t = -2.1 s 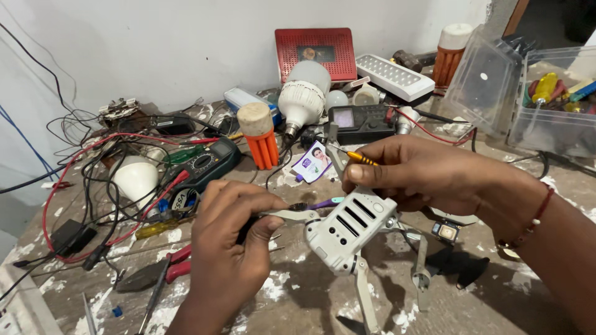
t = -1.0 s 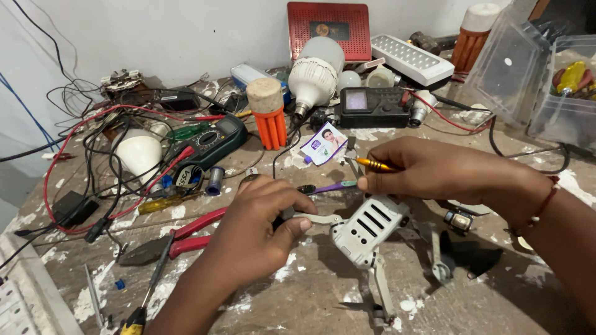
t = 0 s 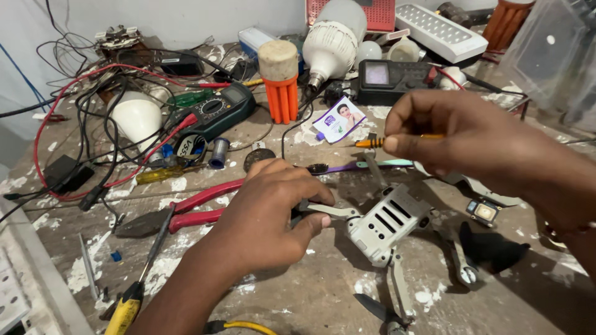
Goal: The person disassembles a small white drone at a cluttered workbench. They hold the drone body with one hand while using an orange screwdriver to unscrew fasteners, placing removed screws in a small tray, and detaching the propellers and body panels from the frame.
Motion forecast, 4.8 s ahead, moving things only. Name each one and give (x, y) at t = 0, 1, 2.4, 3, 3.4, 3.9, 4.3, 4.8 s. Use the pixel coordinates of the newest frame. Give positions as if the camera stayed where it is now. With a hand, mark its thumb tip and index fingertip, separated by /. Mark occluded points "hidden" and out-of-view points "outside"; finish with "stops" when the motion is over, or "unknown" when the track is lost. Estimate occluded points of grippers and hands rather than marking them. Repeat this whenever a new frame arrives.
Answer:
small white drone: (387, 224) (389, 228) (387, 229) (384, 230) (380, 233) (374, 236) (379, 234) (374, 236)
orange precision screwdriver: (393, 141) (423, 142) (391, 171) (387, 169) (382, 175) (385, 174) (389, 171) (377, 177)
right hand: (386, 147)/(388, 142) (429, 133)/(423, 109) (400, 168)/(398, 146) (397, 169)/(394, 143) (389, 186)/(382, 150) (390, 192)/(373, 159) (374, 182)/(362, 162) (377, 194)/(363, 142)

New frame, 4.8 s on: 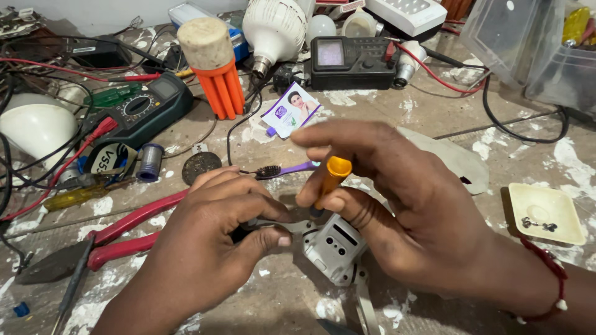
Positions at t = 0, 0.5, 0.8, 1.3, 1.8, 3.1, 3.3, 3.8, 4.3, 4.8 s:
small white drone: (338, 242) (338, 242) (338, 239) (334, 239) (333, 239) (337, 231) (326, 228) (314, 229) (324, 229) (346, 225)
orange precision screwdriver: (329, 185) (326, 180) (320, 182) (320, 179) (317, 179) (351, 122) (337, 129) (323, 137) (340, 130) (359, 126)
left hand: (285, 246)/(277, 227) (283, 246)/(283, 227) (286, 244)/(282, 226) (283, 246)/(285, 222) (293, 239)/(296, 223) (288, 230)/(290, 205) (267, 240)/(269, 213) (254, 239)/(248, 227) (255, 238)/(247, 226) (276, 236)/(269, 223)
right hand: (331, 204)/(308, 144) (318, 204)/(298, 153) (339, 197)/(292, 147) (331, 196)/(294, 136) (320, 197)/(288, 144) (345, 135)/(350, 67) (334, 144)/(341, 72) (323, 144)/(330, 88) (343, 131)/(351, 80) (367, 123)/(376, 78)

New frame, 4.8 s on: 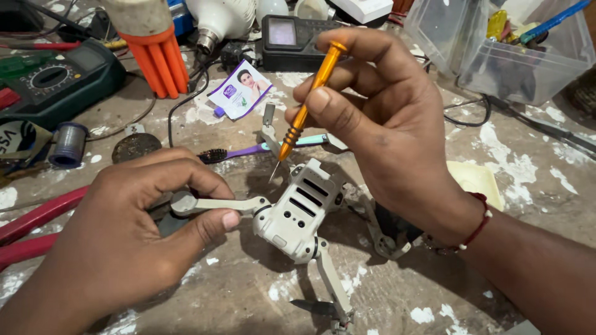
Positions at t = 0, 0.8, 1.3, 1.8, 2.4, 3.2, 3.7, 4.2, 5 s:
small white drone: (301, 209) (301, 210) (303, 210) (300, 210) (293, 213) (288, 221) (283, 221) (289, 212) (295, 212)
orange precision screwdriver: (310, 102) (297, 121) (297, 122) (299, 138) (286, 144) (283, 150) (277, 151) (312, 109) (312, 109)
left hand: (227, 224)/(219, 211) (233, 224)/(224, 210) (238, 223)/(227, 209) (237, 223)/(224, 205) (231, 226)/(221, 208) (230, 229)/(218, 215) (237, 226)/(239, 205) (239, 216)/(244, 204) (250, 218)/(241, 205)
right hand: (318, 99)/(326, 53) (306, 119)/(313, 74) (307, 123)/(307, 69) (312, 144)/(303, 79) (297, 154)/(273, 86) (270, 170)/(247, 109) (284, 166)/(259, 103) (321, 112)/(315, 49) (320, 109)/(320, 50)

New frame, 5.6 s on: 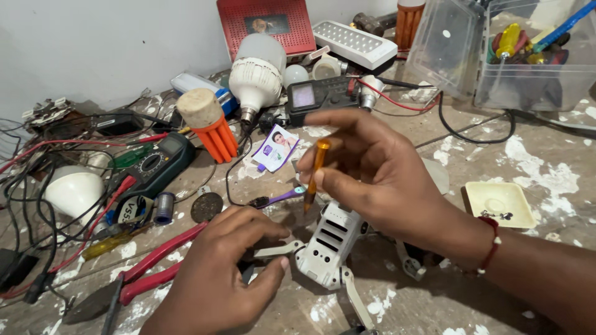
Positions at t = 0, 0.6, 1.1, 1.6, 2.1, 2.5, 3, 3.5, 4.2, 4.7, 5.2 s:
orange precision screwdriver: (315, 177) (305, 197) (305, 196) (304, 195) (308, 198) (302, 205) (300, 204) (299, 207) (324, 163) (330, 152) (323, 160)
left hand: (281, 267)/(280, 240) (288, 267)/(276, 253) (286, 268)/(276, 253) (284, 271)/(276, 252) (283, 270)/(275, 252) (282, 272)/(274, 254) (288, 267)/(283, 248) (287, 261)/(287, 250) (285, 256)/(290, 243) (285, 254)/(278, 247) (288, 254)/(280, 245)
right hand: (321, 177)/(311, 129) (312, 195)/(292, 169) (313, 194)/(293, 166) (310, 195)/(284, 163) (302, 207)/(275, 167) (301, 216)/(272, 165) (303, 228)/(279, 182) (300, 221)/(261, 176) (330, 174)/(317, 122) (334, 152)/(326, 110) (324, 162)/(317, 119)

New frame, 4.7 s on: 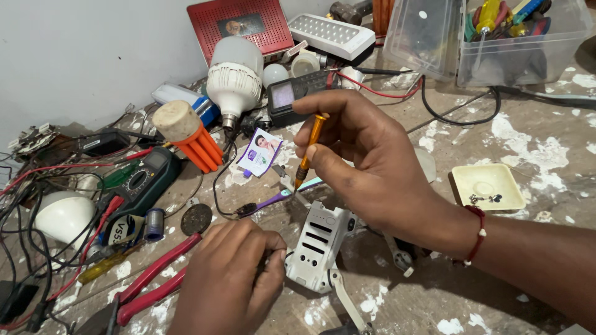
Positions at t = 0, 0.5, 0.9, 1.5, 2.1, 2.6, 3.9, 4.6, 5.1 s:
small white drone: (316, 247) (316, 245) (320, 247) (320, 248) (319, 252) (319, 253) (317, 257) (313, 265) (318, 249)
orange precision screwdriver: (309, 153) (304, 161) (289, 191) (285, 198) (286, 200) (283, 219) (278, 235) (273, 213) (309, 150)
left hand: (280, 258)/(272, 251) (281, 257)/(274, 250) (276, 267)/(270, 248) (274, 276)/(270, 263) (278, 276)/(271, 263) (277, 278)/(272, 262) (270, 272)/(268, 257) (274, 270)/(277, 253) (278, 267)/(280, 258)
right hand: (313, 152)/(300, 111) (304, 163)/(293, 121) (294, 193)/(274, 157) (292, 201)/(270, 164) (293, 203)/(266, 165) (302, 229)/(266, 202) (279, 254)/(236, 222) (301, 243)/(235, 223) (306, 152)/(292, 105)

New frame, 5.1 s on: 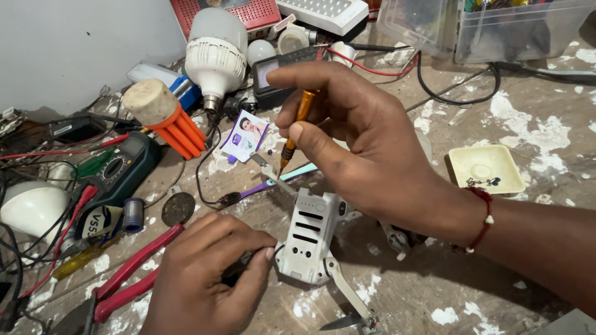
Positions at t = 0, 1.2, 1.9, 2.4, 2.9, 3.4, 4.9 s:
small white drone: (307, 237) (308, 236) (310, 235) (318, 231) stops
orange precision screwdriver: (295, 132) (290, 147) (293, 147) (293, 163) (291, 167) (288, 163) (280, 193)
left hand: (265, 257)/(268, 248) (272, 254)/(266, 247) (273, 254)/(264, 248) (275, 270)/(268, 242) (273, 267)/(264, 247) (271, 267)/(265, 247) (276, 265)/(266, 249)
right hand: (293, 135)/(275, 81) (289, 150)/(266, 106) (290, 146)/(273, 104) (297, 158)/(275, 121) (299, 164)/(280, 133) (296, 158)/(286, 137) (290, 191)/(278, 165)

